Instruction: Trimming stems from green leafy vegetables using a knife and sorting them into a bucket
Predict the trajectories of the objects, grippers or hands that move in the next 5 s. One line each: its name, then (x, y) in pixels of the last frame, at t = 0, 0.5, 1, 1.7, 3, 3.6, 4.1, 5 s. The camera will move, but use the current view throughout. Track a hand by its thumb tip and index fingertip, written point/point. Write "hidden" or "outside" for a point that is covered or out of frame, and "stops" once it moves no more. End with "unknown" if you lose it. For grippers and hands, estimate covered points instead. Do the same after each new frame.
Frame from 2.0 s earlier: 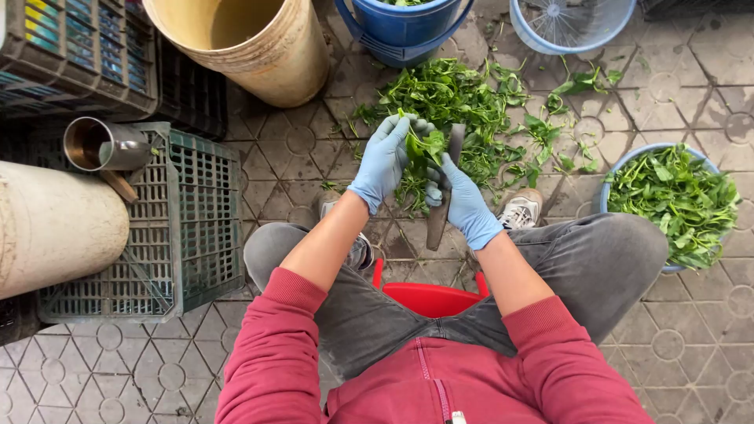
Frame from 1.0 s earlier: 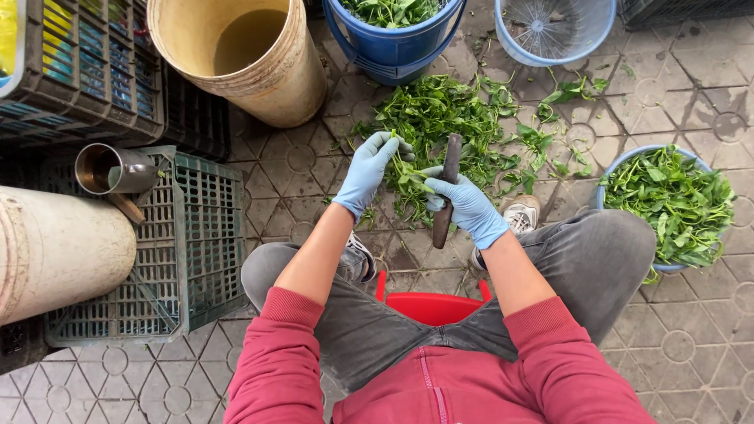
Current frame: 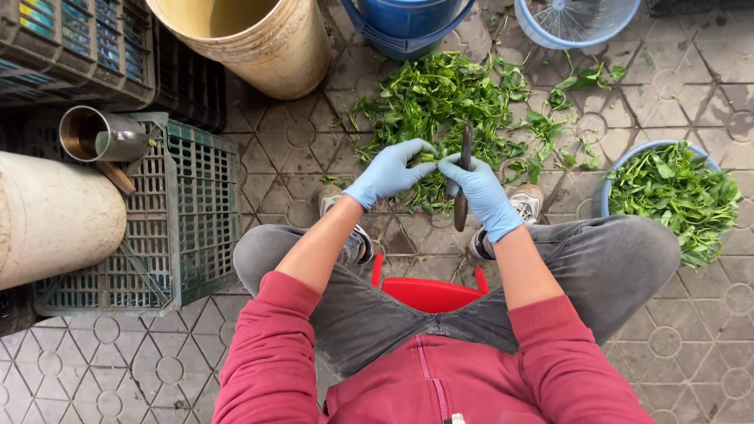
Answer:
dark-handled knife: (463, 179) (449, 187) (466, 189) (441, 202) (466, 201) (451, 176) (441, 204) (464, 203)
bunch of leafy green stems: (426, 159) (423, 152) (427, 165) (325, 91) (435, 152) (408, 112) (378, 107) (418, 156)
left hand: (434, 165)/(435, 150) (422, 159)/(424, 148) (429, 169)/(431, 164) (334, 86)/(335, 78) (427, 161)/(430, 147) (416, 112)/(419, 103) (375, 84)/(387, 81) (418, 160)/(414, 152)
right hand: (438, 163)/(442, 162) (443, 156)/(435, 145) (469, 144)/(467, 133) (420, 199)/(411, 181) (462, 157)/(453, 148) (445, 183)/(444, 182) (425, 201)/(431, 207) (465, 147)/(443, 153)

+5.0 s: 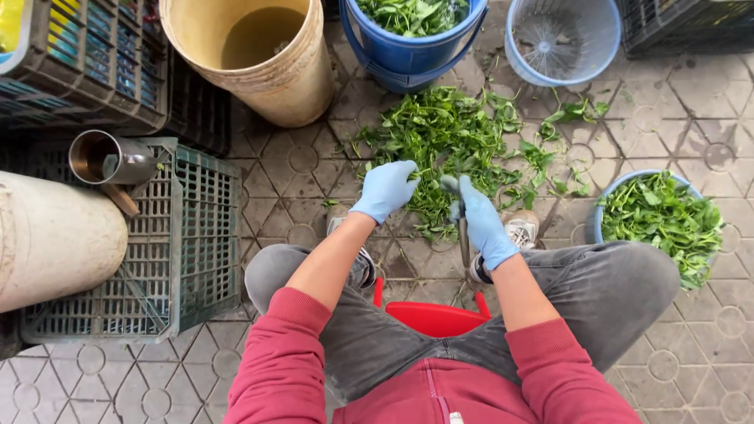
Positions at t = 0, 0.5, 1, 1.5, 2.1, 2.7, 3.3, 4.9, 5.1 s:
dark-handled knife: (463, 224) (444, 215) (457, 228) (470, 228) (491, 205) (470, 205) (468, 218) (484, 219) (481, 233)
bunch of leafy green stems: (417, 179) (427, 202) outside hidden hidden hidden hidden hidden hidden
left hand: (417, 183)/(413, 176) (426, 199)/(425, 186) outside unknown
right hand: (463, 170)/(442, 177) (450, 172)/(447, 169) (475, 196)/(461, 202) (488, 202)/(473, 208) (477, 204)/(483, 205) (455, 184)/(462, 183) (459, 192)/(462, 184) (518, 187)/(486, 185) (502, 199)/(489, 206)

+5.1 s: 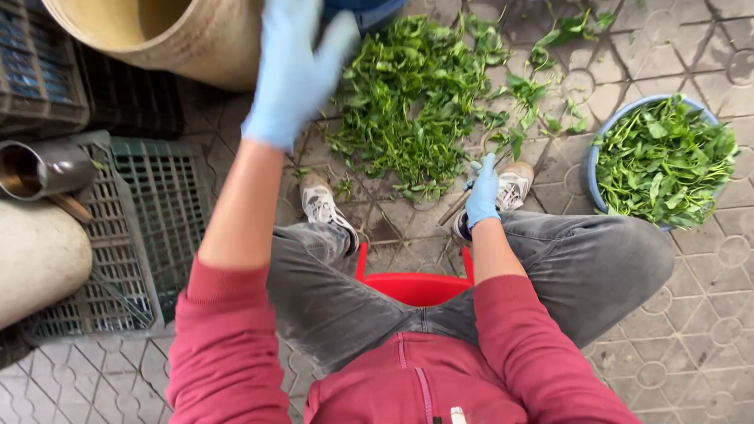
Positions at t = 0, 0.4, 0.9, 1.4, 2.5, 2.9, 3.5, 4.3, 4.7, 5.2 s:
dark-handled knife: (471, 188) (449, 158) (434, 143) (458, 163) (446, 187) (444, 193) (466, 187) (393, 150) (454, 175) (433, 191)
bunch of leafy green stems: hidden hidden hidden (409, 157) (406, 131) (407, 130) (359, 105) (266, 121) (412, 156) (404, 153)
left hand: (360, 66)/(332, 16) (362, 184)/(349, 149) (366, 167)/(353, 134) (382, 137)/(384, 127) (404, 147)/(404, 149) (421, 154)/(421, 153) (361, 119)/(364, 114) (293, 113)/(291, 101) (419, 162)/(411, 142) (405, 155)/(408, 150)
right hand: (492, 150)/(479, 156) (439, 150)/(440, 146) (418, 150)/(424, 144) (424, 146)/(429, 138) (459, 135)/(430, 140) (451, 133)/(447, 128) (480, 138)/(477, 136) (389, 149)/(382, 146) (428, 143)/(433, 135) (426, 144)/(416, 137)

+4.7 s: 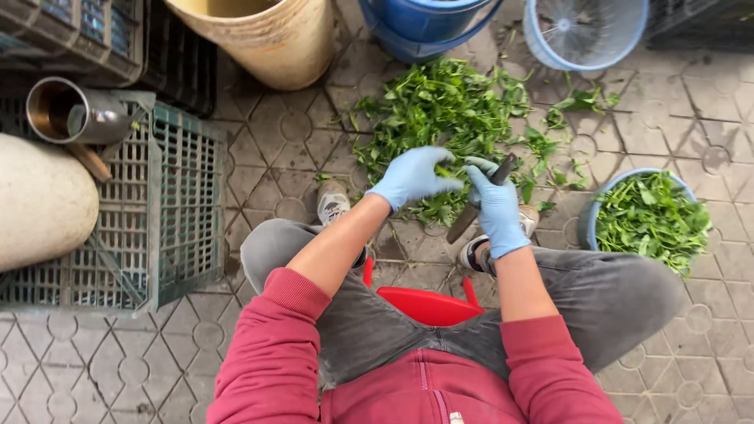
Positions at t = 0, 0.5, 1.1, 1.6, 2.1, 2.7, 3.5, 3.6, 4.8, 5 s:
dark-handled knife: (482, 198) (462, 209) hidden hidden (455, 216) (452, 217) (453, 170) (453, 172) (455, 217) (461, 197)
bunch of leafy green stems: (448, 174) (441, 170) (397, 109) (345, 69) (434, 169) (430, 164) (412, 107) (410, 111) (439, 161) (445, 165)
left hand: (458, 179)/(451, 161) (442, 172)/(444, 169) (405, 93)/(412, 90) (340, 54)/(360, 50) (437, 169)/(430, 158) (431, 169)/(428, 168) (424, 104)/(423, 108) (423, 105)/(422, 108) (420, 166)/(431, 157) (432, 166)/(439, 161)
right hand: (464, 166)/(468, 160) (465, 165)/(453, 159) (409, 174)/(423, 166) (386, 160)/(390, 164) (474, 161)/(449, 160) (452, 169)/(446, 161) (440, 158)/(446, 155) (435, 158)/(440, 156) (454, 161)/(449, 156) (482, 137)/(469, 137)

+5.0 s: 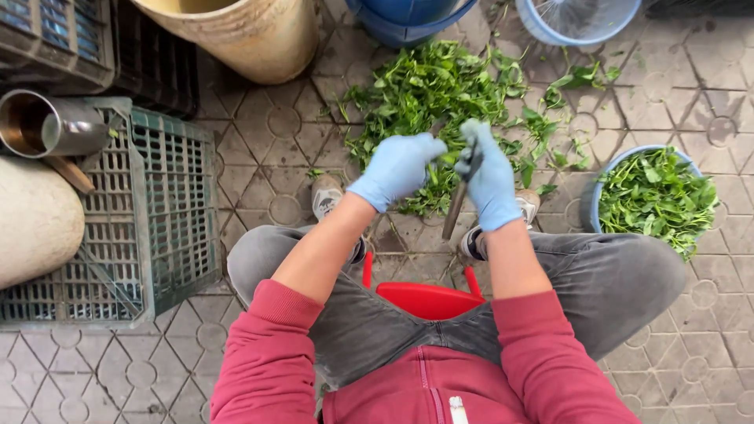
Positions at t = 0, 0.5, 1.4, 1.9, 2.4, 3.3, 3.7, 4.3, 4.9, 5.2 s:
dark-handled knife: (462, 188) (467, 204) (474, 202) (461, 196) (469, 198) (431, 192) (435, 192) (446, 193) (439, 189) (474, 203)
bunch of leafy green stems: (443, 158) (384, 93) (412, 140) (413, 165) outside hidden hidden hidden hidden hidden
bunch of leafy green stems: hidden hidden hidden hidden hidden hidden hidden (437, 151) (414, 155) (426, 129)
left hand: (430, 159)/(437, 154) (388, 80)/(391, 64) (421, 147)/(416, 146) (435, 169)/(429, 168) outside (393, 149)/(389, 120) (390, 139)/(385, 111) (426, 153)/(423, 145) (420, 160)/(416, 158) (421, 141)/(421, 131)
right hand: (481, 125)/(467, 125) (433, 190)/(433, 182) (502, 146)/(466, 138) (492, 133)/(477, 134) (492, 153)/(465, 156) (416, 187)/(418, 185) (392, 189)/(395, 187) (441, 146)/(443, 153) (446, 133)/(442, 132) (496, 149)/(500, 159)

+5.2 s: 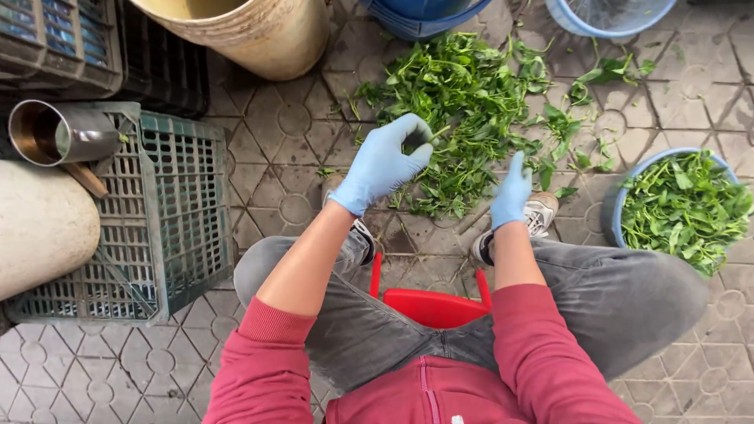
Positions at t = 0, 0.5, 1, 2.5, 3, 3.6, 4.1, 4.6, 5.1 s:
dark-handled knife: (485, 205) (421, 183) (471, 178) (458, 201) (460, 199) (489, 205) (477, 212) (487, 193) (497, 190)
bunch of leafy green stems: (434, 137) (385, 126) (433, 157) (411, 137) (417, 138) (432, 160) (435, 152) (446, 182) outside
left hand: (429, 149)/(429, 139) (370, 124)/(385, 112) (440, 165)/(437, 149) (413, 111)/(415, 104) (435, 137)/(429, 139) (444, 167)/(443, 168) (437, 157)/(437, 156) (437, 173)/(441, 168) outside
right hand: (511, 149)/(515, 159) (413, 181)/(419, 181) (445, 179)/(456, 170) (441, 167)/(436, 165) (431, 188)/(426, 182) (486, 162)/(469, 148) (478, 151)/(465, 140) (521, 134)/(504, 135) (539, 144)/(516, 151)

